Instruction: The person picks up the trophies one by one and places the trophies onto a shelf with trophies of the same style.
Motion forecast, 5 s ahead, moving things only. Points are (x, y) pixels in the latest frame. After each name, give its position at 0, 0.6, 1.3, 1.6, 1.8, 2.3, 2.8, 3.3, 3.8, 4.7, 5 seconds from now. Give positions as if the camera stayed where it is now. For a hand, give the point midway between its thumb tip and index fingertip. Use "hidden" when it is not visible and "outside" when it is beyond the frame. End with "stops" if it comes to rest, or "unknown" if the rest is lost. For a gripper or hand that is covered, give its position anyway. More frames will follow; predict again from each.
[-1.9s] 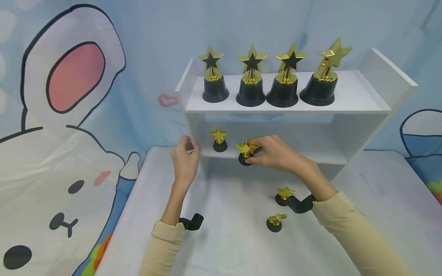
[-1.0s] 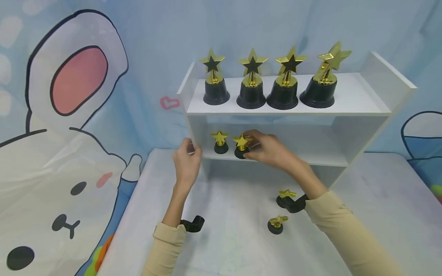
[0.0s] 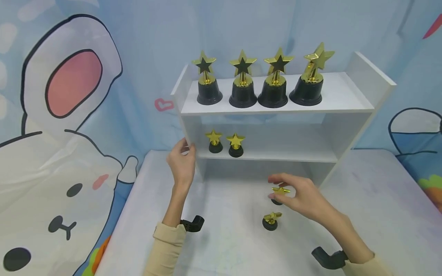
small gold star trophy with black base: (271, 221) (271, 221) (270, 220) (270, 220) (270, 221) (270, 220) (270, 216) (271, 197) (264, 171) (254, 147) (254, 146)
right hand: (280, 187) (284, 210) (280, 218) (280, 217) (280, 217) (280, 217) (280, 213) (282, 195) (277, 170) (266, 146) (265, 145)

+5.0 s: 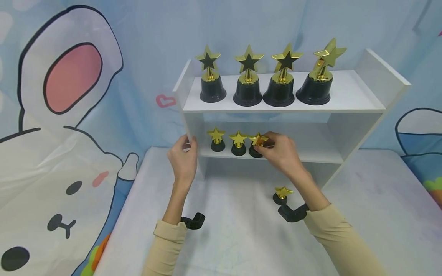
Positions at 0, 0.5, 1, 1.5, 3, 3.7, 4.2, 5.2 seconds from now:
small gold star trophy with black base: (281, 195) (281, 195) (281, 195) (281, 195) (281, 196) (284, 197) (286, 191) (288, 148)
right hand: (269, 144) (272, 143) (280, 147) (290, 162) (292, 192) (295, 192) (296, 187) (298, 143)

